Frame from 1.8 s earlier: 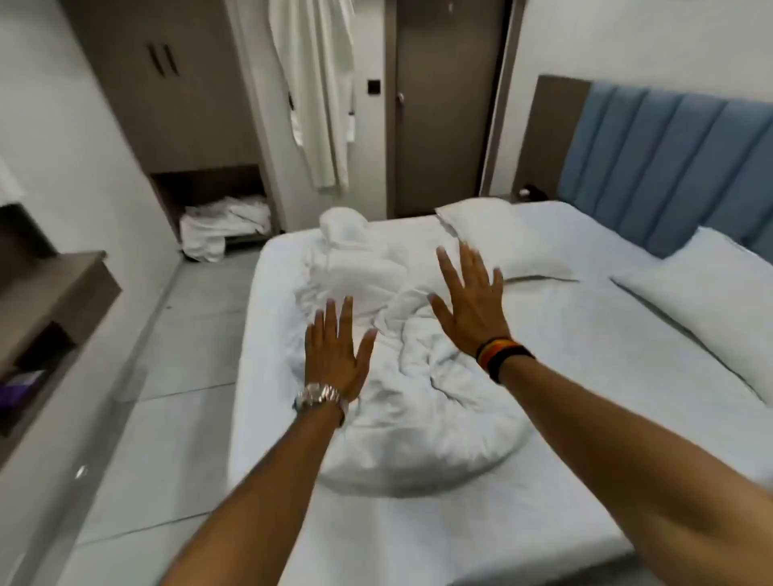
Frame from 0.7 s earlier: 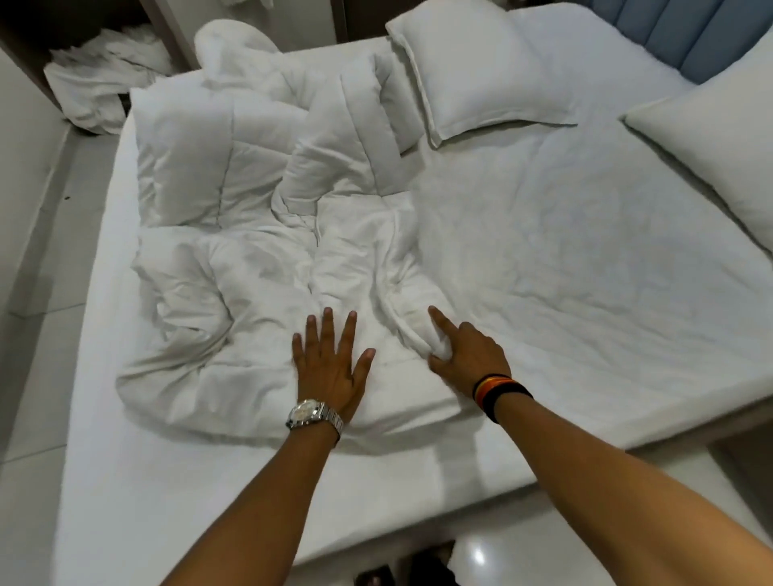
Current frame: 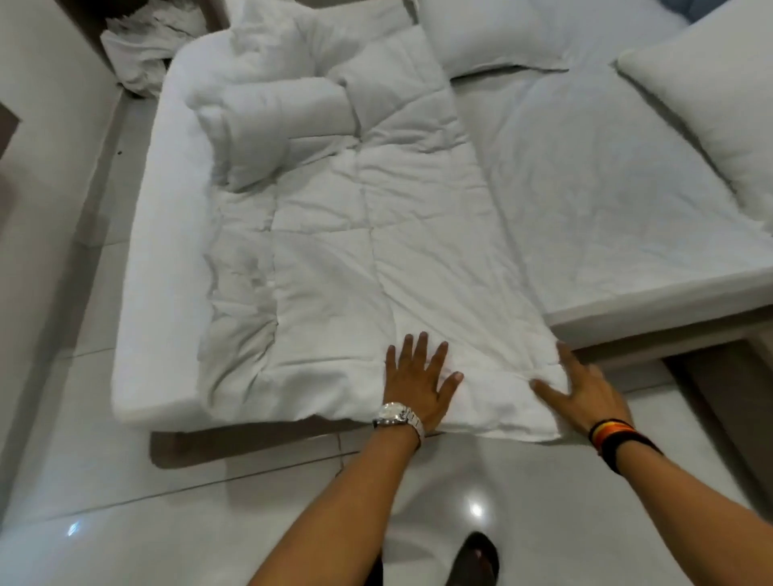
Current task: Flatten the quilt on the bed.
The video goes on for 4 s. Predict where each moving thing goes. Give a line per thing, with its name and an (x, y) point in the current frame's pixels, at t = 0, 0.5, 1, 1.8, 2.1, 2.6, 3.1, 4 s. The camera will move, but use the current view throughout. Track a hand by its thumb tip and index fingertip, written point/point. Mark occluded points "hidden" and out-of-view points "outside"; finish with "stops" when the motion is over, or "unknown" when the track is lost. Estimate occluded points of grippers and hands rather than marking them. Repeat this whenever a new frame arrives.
white quilt: (356, 224) (335, 223) (304, 239) (303, 204) (272, 194) (246, 197) (248, 166) (241, 105)
left hand: (455, 377)/(441, 344) (259, 340)/(186, 313) (177, 409)/(136, 407) (231, 245)/(206, 251) (176, 278)/(157, 286) (175, 223)/(149, 226) (170, 227)/(165, 219) (227, 75)/(220, 67)
right hand: (532, 383)/(562, 344) (317, 346)/(332, 299) (268, 398)/(285, 353) (247, 294)/(267, 270) (206, 322)/(230, 297) (180, 270)/(211, 247) (160, 256)/(204, 250) (194, 136)/(232, 123)

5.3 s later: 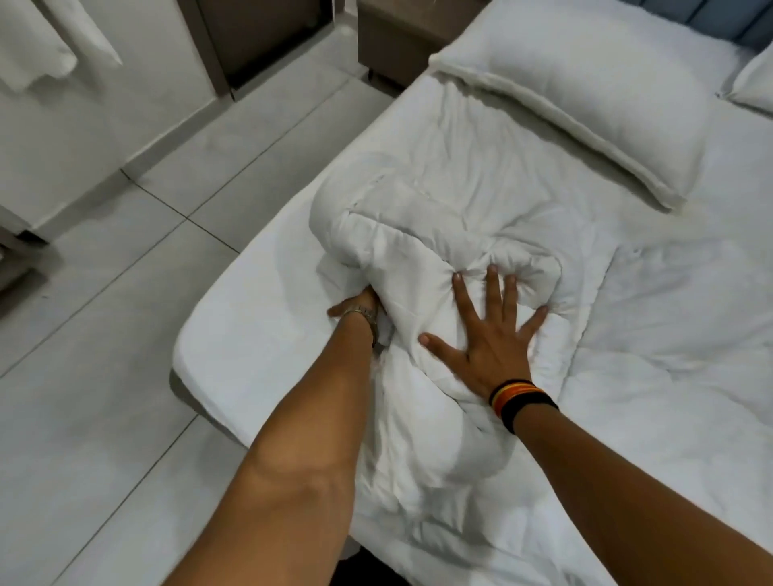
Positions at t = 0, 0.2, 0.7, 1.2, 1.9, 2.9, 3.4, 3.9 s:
white quilt: (568, 399) (550, 400) (357, 279) (350, 291) (395, 193) (458, 200) (443, 217) (392, 249)
right hand: (425, 333)/(463, 274) (409, 319)/(459, 260) (208, 279)/(263, 248) (216, 213)/(272, 192) (264, 169)/(318, 178) (330, 156)/(359, 172) (216, 276)/(210, 319) (180, 312)/(178, 353)

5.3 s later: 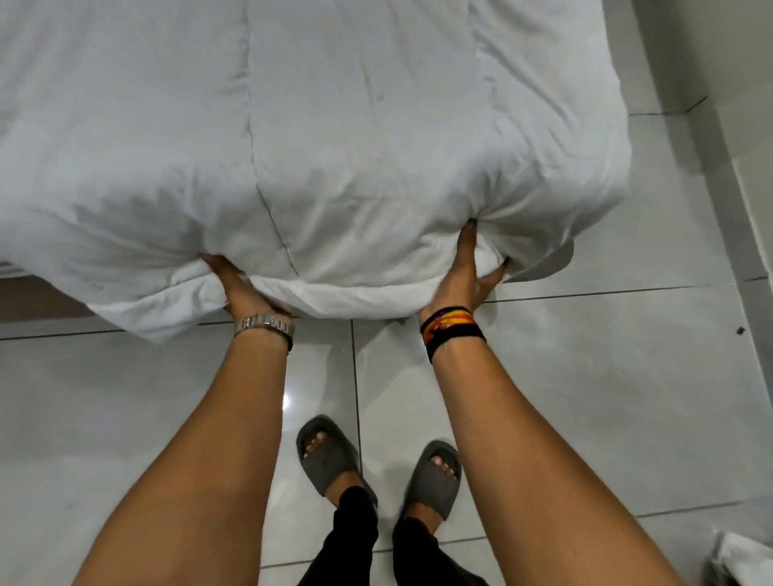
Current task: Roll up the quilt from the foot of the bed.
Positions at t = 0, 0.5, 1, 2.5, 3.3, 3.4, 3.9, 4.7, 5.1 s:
white quilt: (350, 97) outside outside outside outside outside outside outside hidden
left hand: (194, 257)/(240, 258) (22, 299)/(39, 400) outside outside outside outside outside outside unknown
right hand: (470, 214)/(510, 252) (582, 258)/(751, 261) outside (489, 64)/outside outside outside outside outside unknown

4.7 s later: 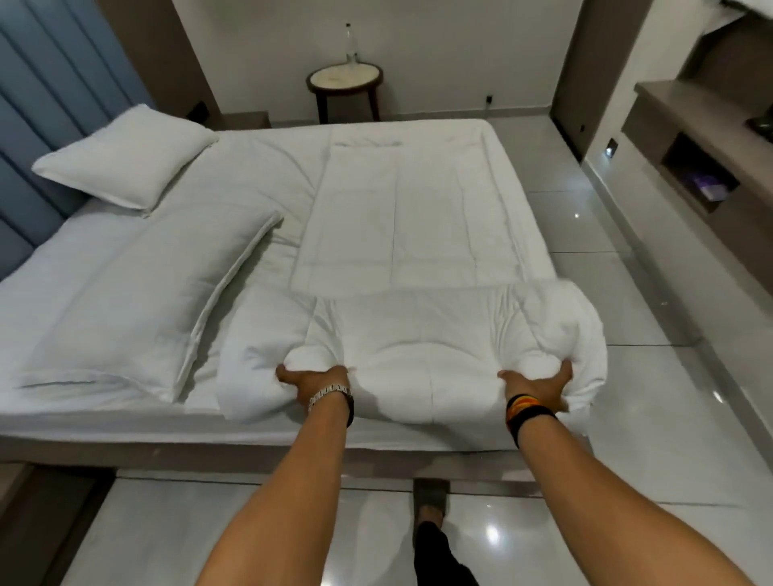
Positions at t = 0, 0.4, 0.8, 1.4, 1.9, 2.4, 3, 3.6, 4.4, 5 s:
white quilt: (411, 320) (412, 307) (415, 267) (413, 270) (415, 341) (412, 266) (416, 257) (413, 252) (412, 276) (415, 267)
left hand: (336, 362)/(280, 372) (340, 279)/(292, 272) (352, 303)/(312, 320) (370, 286)/(326, 309) (348, 358)/(278, 359) (403, 236)/(387, 213) (352, 263)/(316, 264) (363, 286)/(320, 290) (354, 268)/(353, 248) (391, 264)/(377, 249)
right hand: (501, 371)/(562, 363) (517, 272)/(573, 270) (473, 306)/(525, 310) (473, 295)/(513, 283) (515, 367)/(546, 349) (460, 282)/(479, 253) (486, 270)/(537, 271) (475, 275)/(526, 280) (470, 249)/(500, 224) (439, 268)/(454, 248)

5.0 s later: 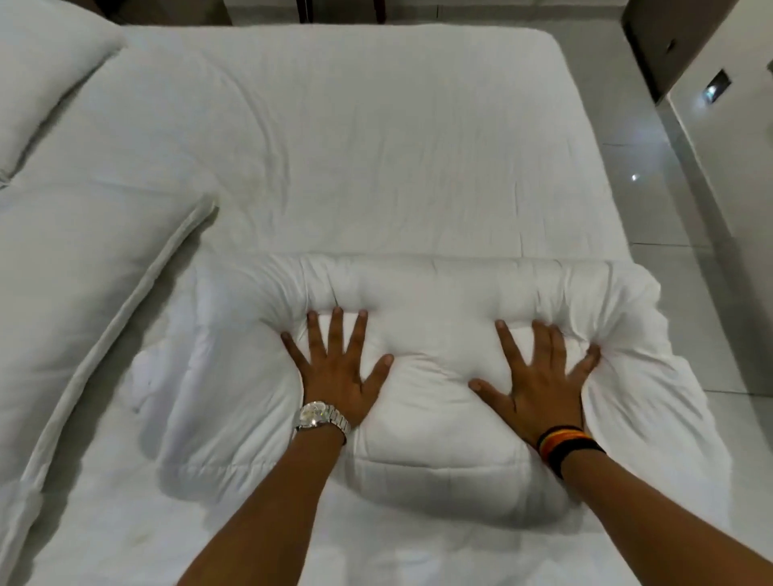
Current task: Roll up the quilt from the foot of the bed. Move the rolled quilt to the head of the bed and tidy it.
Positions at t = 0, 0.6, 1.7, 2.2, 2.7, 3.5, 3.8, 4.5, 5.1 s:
white quilt: (429, 375) (406, 379) (408, 405) (274, 426) outside outside outside outside outside
left hand: (385, 359)/(361, 318) (343, 346)/(306, 307) (462, 445)/(365, 484) unknown
right hand: (473, 382)/(503, 329) (528, 347)/(548, 292) (405, 293)/(414, 284) unknown

